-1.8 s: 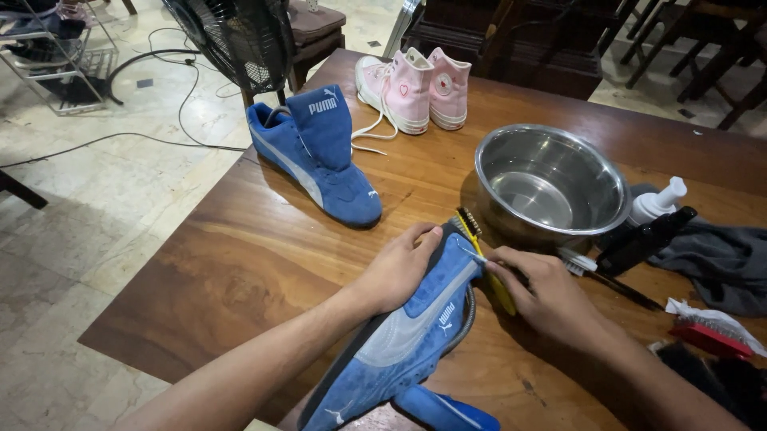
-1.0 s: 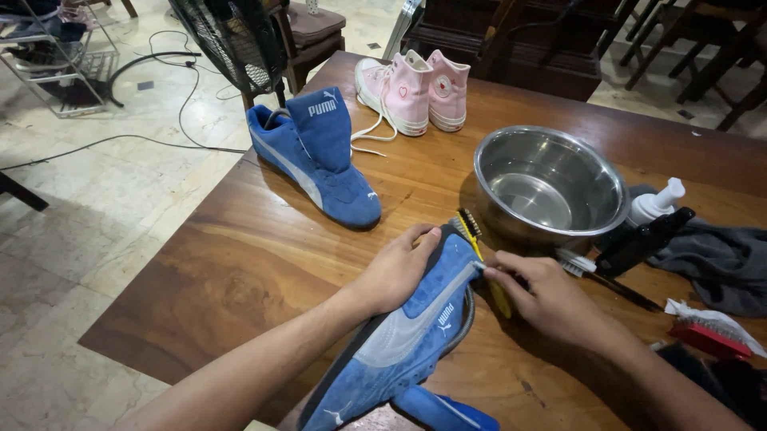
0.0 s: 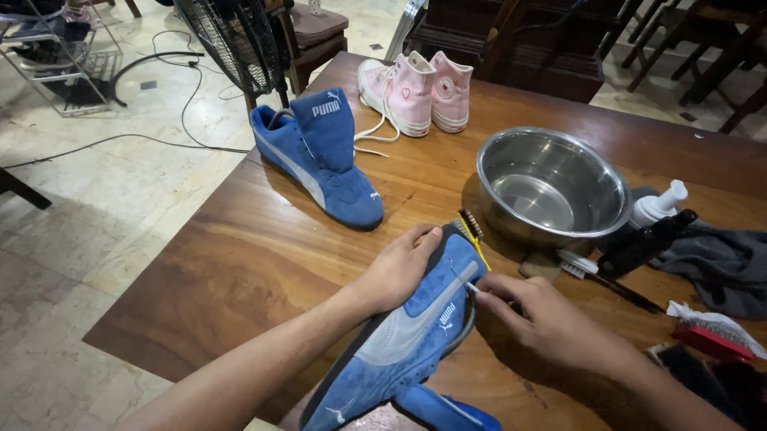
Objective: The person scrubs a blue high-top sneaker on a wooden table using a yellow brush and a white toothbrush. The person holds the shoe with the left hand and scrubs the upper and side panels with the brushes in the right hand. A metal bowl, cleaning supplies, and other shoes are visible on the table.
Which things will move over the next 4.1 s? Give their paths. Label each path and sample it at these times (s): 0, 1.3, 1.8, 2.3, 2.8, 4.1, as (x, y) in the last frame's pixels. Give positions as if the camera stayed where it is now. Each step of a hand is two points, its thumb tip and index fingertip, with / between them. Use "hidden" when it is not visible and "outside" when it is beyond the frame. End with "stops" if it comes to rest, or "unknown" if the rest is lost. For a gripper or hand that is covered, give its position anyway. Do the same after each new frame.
thin toothbrush with white neck and dark handle: (482, 293) (471, 312) (470, 310) (477, 299) (485, 285) (486, 307)
right hand: (475, 295)/(475, 311) (465, 316)/(472, 333) (465, 313)/(461, 323) (471, 301)/(469, 317) (479, 289)/(478, 302) (470, 306)/(492, 341)

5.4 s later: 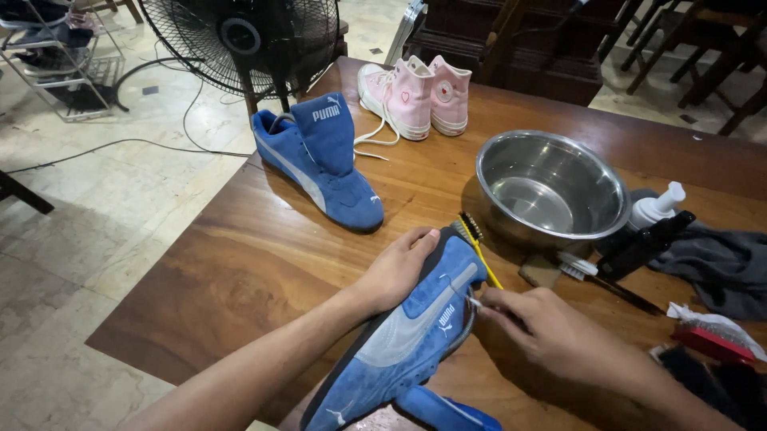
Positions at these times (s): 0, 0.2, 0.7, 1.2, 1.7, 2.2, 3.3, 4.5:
thin toothbrush with white neck and dark handle: (484, 306) (488, 303) (485, 307) (482, 300) (477, 304) (483, 300) (489, 291) (481, 301)
right hand: (477, 314)/(474, 320) (480, 307)/(480, 317) (476, 309)/(491, 334) (475, 303)/(468, 310) (469, 307)/(461, 317) (475, 305)/(467, 310) (477, 288)/(481, 316) (475, 303)/(467, 313)

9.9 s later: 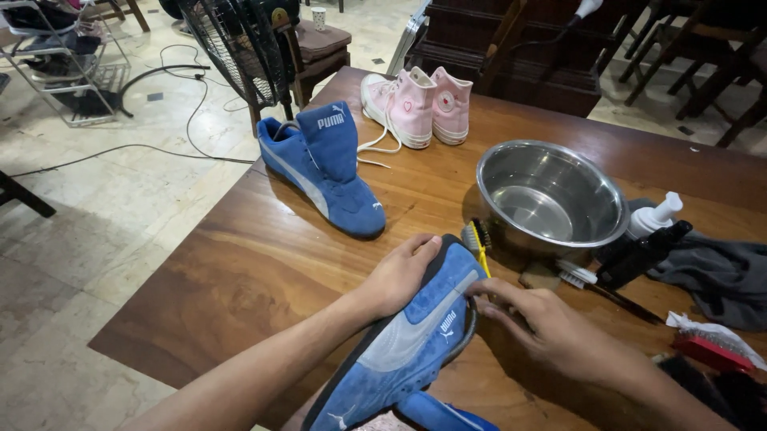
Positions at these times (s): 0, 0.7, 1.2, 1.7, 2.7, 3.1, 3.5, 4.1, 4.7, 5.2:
thin toothbrush with white neck and dark handle: (491, 302) (487, 305) (487, 303) (484, 301) (487, 302) (503, 288) (495, 302) (500, 302) (503, 299) (503, 295)
right hand: (481, 310)/(462, 296) (476, 311)/(470, 308) (477, 307)/(467, 306) (479, 313)/(468, 298) (477, 303)/(468, 315) (489, 294)/(476, 288) (483, 305)/(490, 323) (484, 302)/(482, 317) (488, 302)/(484, 309) (491, 299)/(490, 307)

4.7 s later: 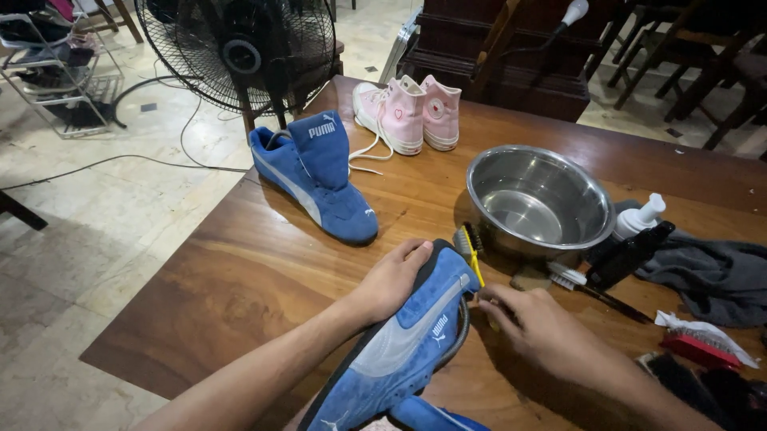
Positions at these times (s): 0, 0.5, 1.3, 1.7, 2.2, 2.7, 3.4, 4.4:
thin toothbrush with white neck and dark handle: (493, 302) (493, 298) (486, 303) (477, 321) (487, 309) (487, 306) (482, 316) (479, 309)
right hand: (478, 305)/(475, 312) (481, 301)/(481, 310) (471, 306)/(472, 317) (464, 324)/(476, 344) (465, 302)/(475, 344) (470, 306)/(471, 323) (466, 320)/(456, 318) (462, 313)/(464, 326)

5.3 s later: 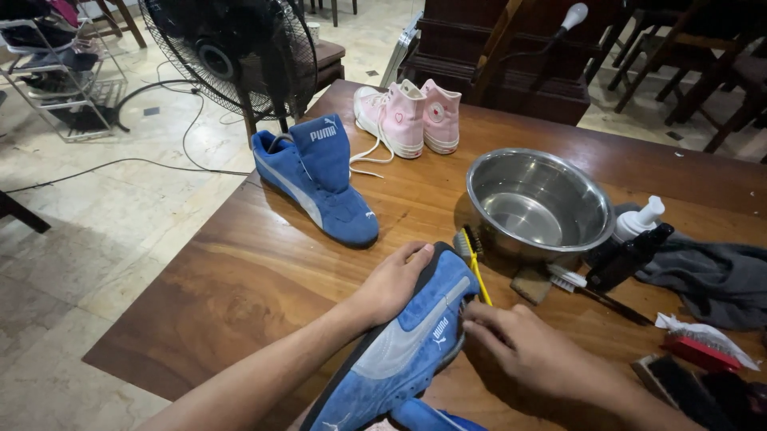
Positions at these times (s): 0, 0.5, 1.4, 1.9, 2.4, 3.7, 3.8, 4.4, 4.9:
thin toothbrush with white neck and dark handle: (477, 321) (485, 310) (482, 315) (492, 302) (486, 310) (479, 321) (487, 311) (487, 308) (476, 323)
right hand: (461, 322)/(482, 352) (465, 305)/(483, 345) (470, 320)/(460, 323) (476, 302)/(477, 318) (467, 305)/(476, 337) (460, 319)/(470, 350) (467, 309)/(482, 341) (471, 308)/(470, 326) (460, 328)/(474, 348)

